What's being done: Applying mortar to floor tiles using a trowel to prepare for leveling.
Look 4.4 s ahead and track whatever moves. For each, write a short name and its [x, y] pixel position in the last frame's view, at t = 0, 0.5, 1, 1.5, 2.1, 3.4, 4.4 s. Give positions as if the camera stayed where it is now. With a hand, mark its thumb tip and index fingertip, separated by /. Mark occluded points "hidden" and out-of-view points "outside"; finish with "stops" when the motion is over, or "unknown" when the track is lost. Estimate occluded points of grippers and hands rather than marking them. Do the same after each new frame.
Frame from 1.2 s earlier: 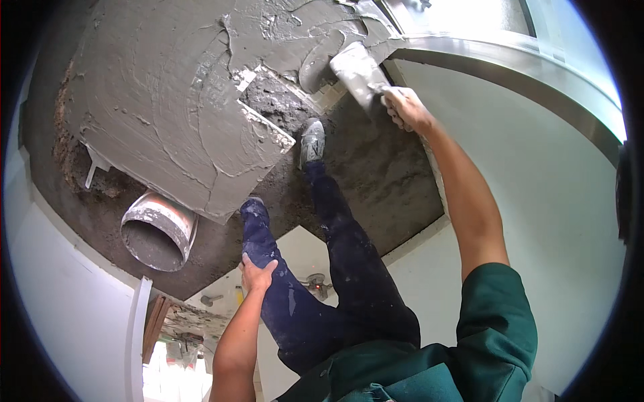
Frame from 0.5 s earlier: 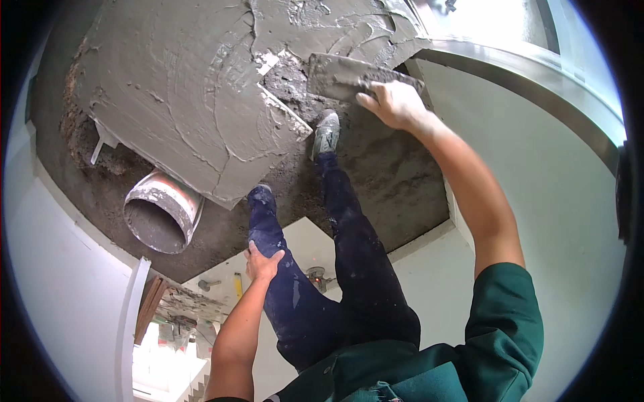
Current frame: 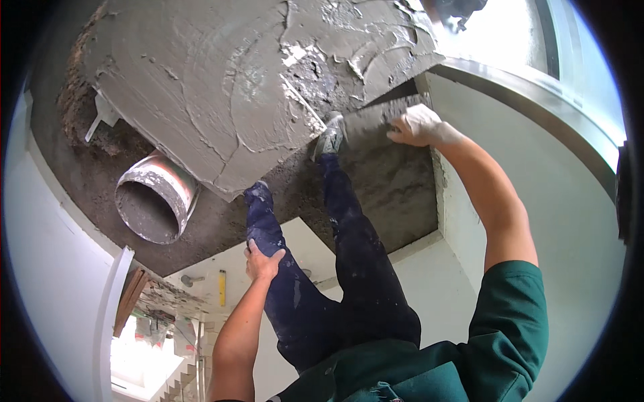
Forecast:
rectangular steel trowel: [384, 121] [334, 32] [328, 43] [322, 91] [310, 91] [284, 178] [181, 209]
left hand: [283, 254]/[249, 241] [285, 255]/[252, 243] [288, 255]/[255, 244] [285, 256]/[252, 245] [285, 255]/[253, 243] [291, 257]/[258, 246] [263, 261]/[239, 248]
right hand: [390, 134]/[401, 128] [344, 22]/[344, 43] [328, 54]/[341, 55] [329, 103]/[341, 108] [314, 89]/[327, 93] [284, 201]/[293, 189] [173, 236]/[183, 221]

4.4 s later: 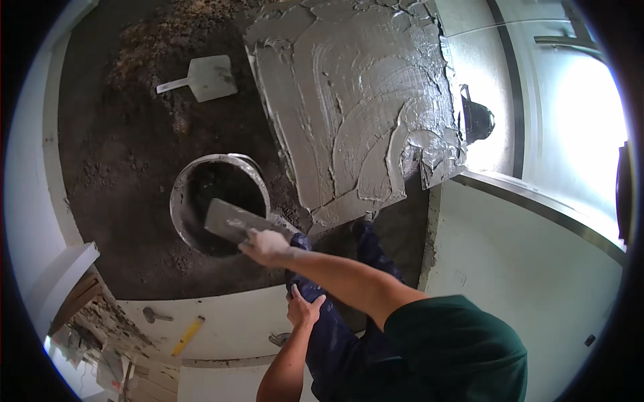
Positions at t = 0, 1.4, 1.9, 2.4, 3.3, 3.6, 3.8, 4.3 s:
rectangular steel trowel: [248, 227] [183, 235] stops
large notched mortar-covered tile: [352, 100] [352, 100] [367, 116] [365, 108] [350, 106] [365, 97] stops
left hand: [323, 298]/[292, 285] [293, 246]/[282, 243] [267, 221]/[266, 229] [272, 218]/[265, 227] unknown
right hand: [242, 249]/[253, 238] [452, 178]/[458, 181] [466, 148]/[457, 154] [462, 152]/[458, 155] [461, 157]/[458, 162] [463, 156]/[460, 163] [465, 156]/[462, 163] [468, 156]/[467, 165]

